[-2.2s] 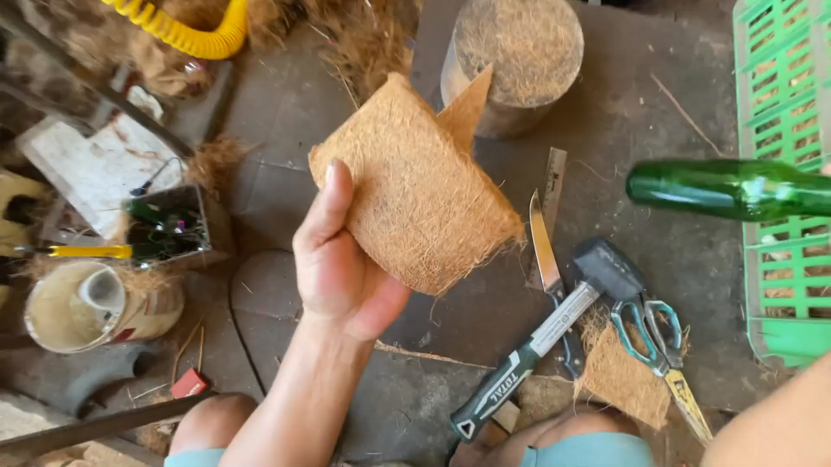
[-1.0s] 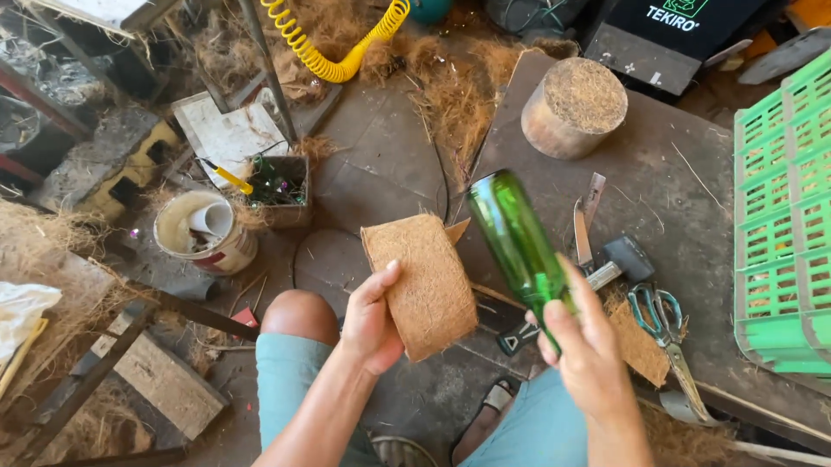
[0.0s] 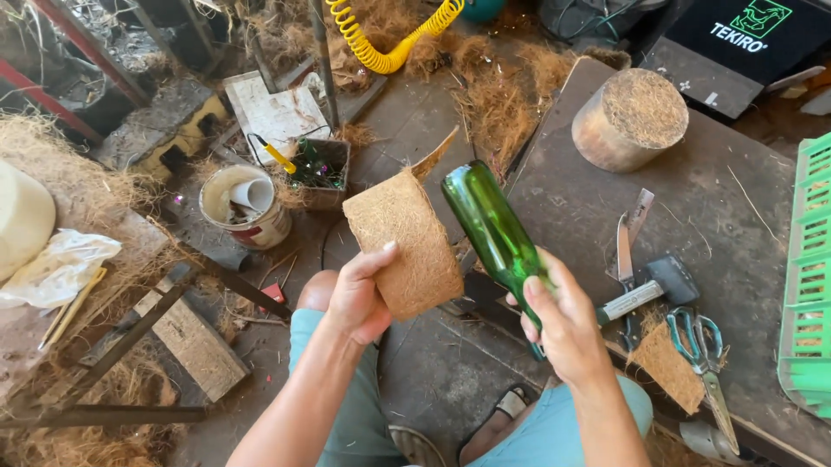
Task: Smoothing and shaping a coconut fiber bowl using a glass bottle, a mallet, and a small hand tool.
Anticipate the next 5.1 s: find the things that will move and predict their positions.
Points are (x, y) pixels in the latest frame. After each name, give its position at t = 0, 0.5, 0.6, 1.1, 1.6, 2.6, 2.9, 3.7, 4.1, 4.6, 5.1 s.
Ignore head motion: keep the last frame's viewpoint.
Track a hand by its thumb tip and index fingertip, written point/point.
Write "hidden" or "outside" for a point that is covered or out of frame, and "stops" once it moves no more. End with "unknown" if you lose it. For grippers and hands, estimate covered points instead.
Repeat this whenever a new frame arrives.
coconut fiber bowl: (405, 244) (402, 263) (401, 261) (387, 237) (390, 254) (406, 264) (385, 257) (398, 281) (403, 292) (408, 286) (412, 267)
green glass bottle: (493, 239) (463, 256) (488, 238) (433, 273) (477, 251) (494, 260) (434, 284) (458, 264) (466, 262) (479, 274) (511, 279)
left hand: (394, 249)/(411, 233) (348, 234)/(394, 222) (358, 238)/(391, 225) (344, 229)/(399, 221) (379, 253)/(401, 240) (374, 253)/(400, 243) (375, 257)/(402, 249) (345, 265)/(375, 251) (351, 269)/(383, 258) (376, 278)/(405, 267) (399, 293)/(417, 259)
right hand: (531, 282)/(523, 248) (480, 324)/(506, 263) (503, 295)/(507, 257) (468, 340)/(477, 275) (515, 291)/(502, 262) (490, 327)/(527, 274) (466, 349)/(486, 295) (489, 324)/(500, 278) (497, 324)/(511, 279) (487, 345)/(523, 287) (527, 344)/(554, 295)

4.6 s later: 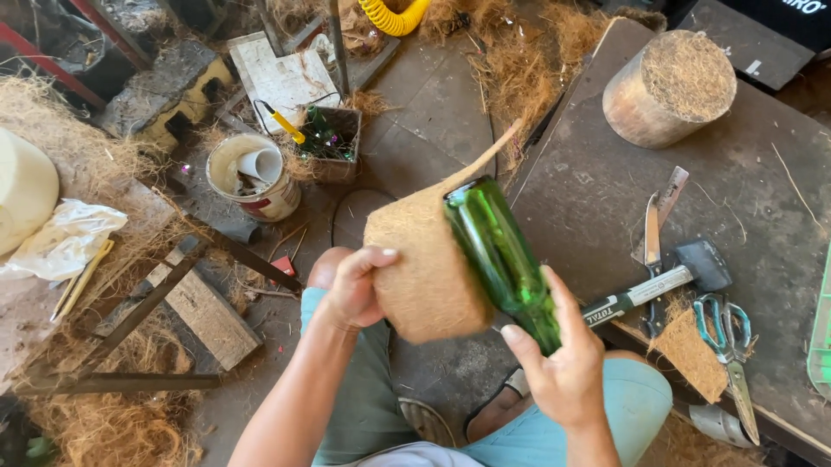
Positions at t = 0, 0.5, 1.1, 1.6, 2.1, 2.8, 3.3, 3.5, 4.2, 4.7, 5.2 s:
coconut fiber bowl: (423, 266) (428, 246) (443, 251) (420, 232) (422, 219) (424, 219) (440, 237) (435, 238) (423, 241) (430, 237) (430, 234)
green glass bottle: (501, 256) (535, 261) (533, 270) (523, 288) (565, 233) (489, 201) (541, 200) (492, 220) (469, 241) (477, 246) (530, 229)
left hand: (390, 257)/(419, 245) (415, 273)/(433, 237) (417, 240)/(441, 240) (419, 236)/(439, 219) (402, 220)/(421, 206) (443, 257)/(445, 231) (425, 256)/(436, 231) (430, 254)/(443, 234) (423, 249)/(453, 248) (423, 237)/(461, 227) (423, 248)/(435, 225)
right hand: (507, 331)/(548, 271) (551, 332)/(581, 279) (551, 336)/(562, 289) (537, 344)/(577, 303) (606, 286)/(585, 248) (514, 261)/(531, 216) (562, 271)/(584, 222) (520, 287)/(534, 236) (505, 317)/(501, 266) (501, 322)/(521, 261) (562, 269)/(555, 231)

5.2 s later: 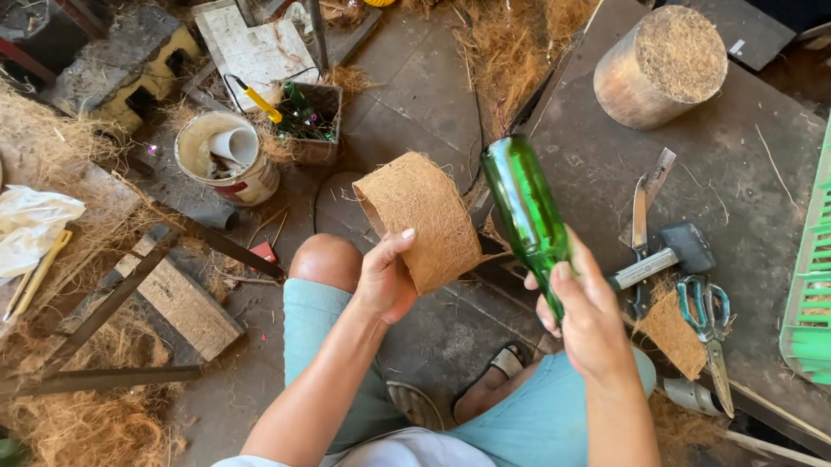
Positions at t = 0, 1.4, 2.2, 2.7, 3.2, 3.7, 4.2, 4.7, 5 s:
coconut fiber bowl: (419, 221) (419, 232) (399, 226) (398, 232) (364, 241) (362, 230) (378, 233) (378, 202) (393, 175)
green glass bottle: (526, 215) (503, 208) (445, 215) (434, 242) (439, 225) (457, 228) (430, 233) (426, 195) (461, 179)
left hand: (413, 235)/(424, 210) (365, 204)/(425, 196) (345, 206)/(411, 188) (335, 208)/(417, 201) (308, 235)/(362, 205) (346, 265)/(355, 217) (325, 220)/(390, 206) (306, 159)/(410, 155) (296, 126)/(408, 115)
right hand: (559, 258)/(550, 217) (542, 255)/(537, 220) (478, 298)/(479, 257) (477, 311)/(477, 266) (476, 292)/(488, 245) (506, 289)/(491, 241) (452, 311)/(472, 265) (444, 257)/(462, 212) (455, 241)/(484, 185)

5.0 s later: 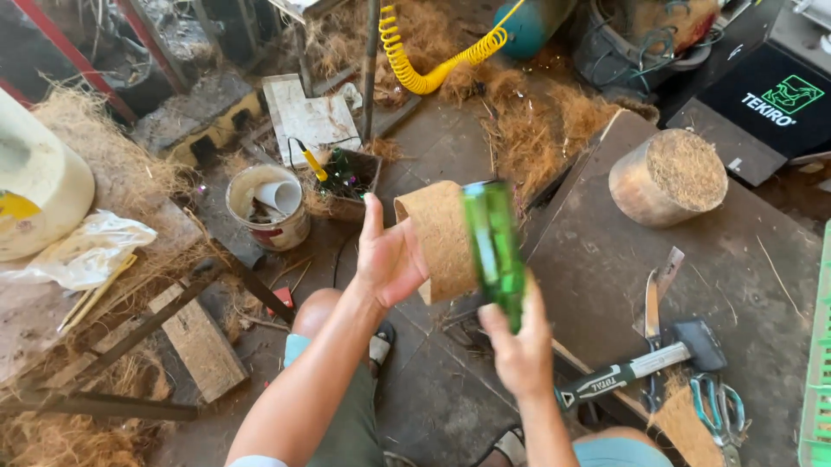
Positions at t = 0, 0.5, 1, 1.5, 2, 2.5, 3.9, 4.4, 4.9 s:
coconut fiber bowl: (439, 240) (444, 216) (435, 225) (440, 236) (437, 249) (431, 239) (461, 254) (484, 265) (481, 259)
green glass bottle: (496, 250) (516, 237) (509, 245) (503, 244) (510, 257) (472, 268) (516, 271) (478, 285) (467, 282)
left hand: (366, 191)/(456, 192) (378, 181)/(463, 185) (362, 199)/(450, 204) (373, 204)/(453, 205) (364, 215)/(442, 212) (359, 215)/(437, 207) (386, 219)/(475, 222) (386, 230)/(462, 238) (382, 234)/(469, 244)
right hand: (487, 304)/(514, 258) (507, 297)/(533, 251) (480, 305)/(522, 257) (512, 296)/(531, 257) (498, 313)/(523, 271) (472, 326)/(498, 274) (507, 330)/(558, 275) (488, 343)/(527, 283) (485, 355)/(492, 306)

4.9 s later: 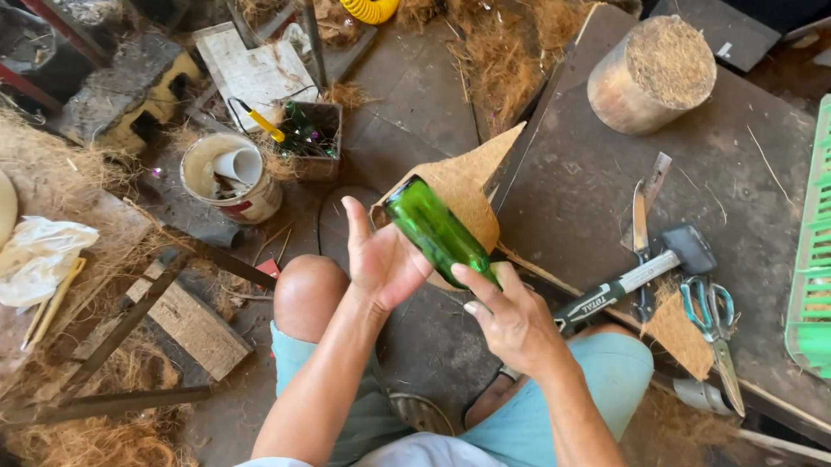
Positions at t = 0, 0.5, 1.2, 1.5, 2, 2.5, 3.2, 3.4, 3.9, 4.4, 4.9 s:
coconut fiber bowl: (452, 210) (425, 218) (415, 217) (428, 227) (417, 234) (442, 232) (422, 241) (422, 212) (478, 227) (517, 234) (544, 220)
green glass bottle: (441, 237) (491, 210) (475, 210) (450, 238) (479, 236) (425, 265) (457, 269) (544, 215) (593, 175) (631, 193) (752, 211)
left hand: (340, 199)/(437, 196) (324, 206)/(424, 182) (330, 206)/(415, 201) (335, 211)/(430, 204) (320, 204)/(412, 193) (339, 217)/(417, 218) (380, 220)/(404, 217) (358, 217)/(389, 204) (402, 231)/(407, 193) (480, 245)/(460, 199) (524, 209)/(502, 150)
right hand: (471, 309)/(470, 259) (520, 255)/(526, 215) (494, 271)/(509, 223) (466, 313)/(499, 244) (481, 307)/(528, 236) (467, 334)/(455, 295) (484, 322)/(495, 280) (515, 279)/(522, 262) (562, 228)/(555, 216) (588, 243)/(589, 231) (710, 275)/(727, 259)

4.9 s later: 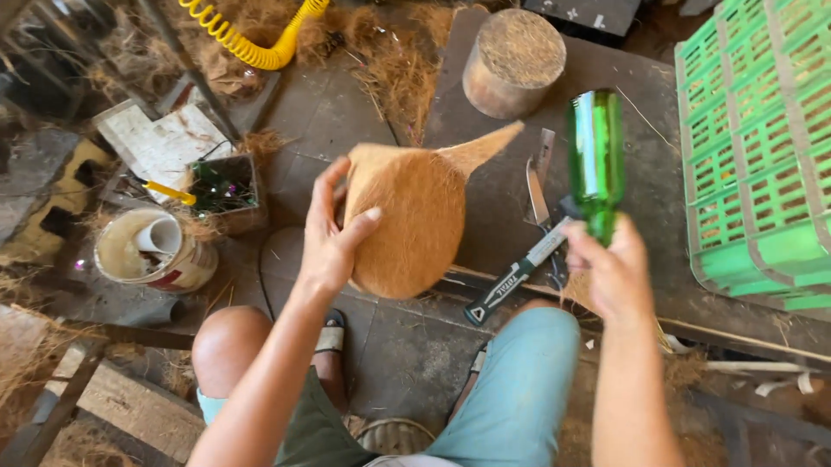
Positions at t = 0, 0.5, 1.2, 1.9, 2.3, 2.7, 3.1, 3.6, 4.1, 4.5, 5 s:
coconut fiber bowl: (405, 221) (445, 156) (359, 180) (311, 147) (346, 164) (372, 220) (387, 257) (413, 212) (414, 212) (427, 183) (450, 187)
green glass bottle: (596, 162) (690, 194) (708, 216) (695, 229) stops
left hand: (378, 216)/(350, 166) (436, 207)/(433, 153) (374, 247)/(383, 241) (330, 221)/(325, 208) (356, 243)/(379, 250) (385, 321)/(398, 338) (378, 353)/(392, 387) (367, 289)/(339, 227) (401, 278)/(360, 226) (383, 238)/(369, 192) (380, 223)/(390, 178)
right hand: (574, 230)/(588, 211) (697, 227)/(738, 201) (749, 160)/(802, 151) (758, 188)/(788, 197) (503, 251)/(484, 220) (445, 292)/(426, 264) (481, 275)/(431, 257) (420, 269)/(406, 257) (377, 287)/(356, 266) (453, 242)/(438, 234) (434, 234)/(418, 223)

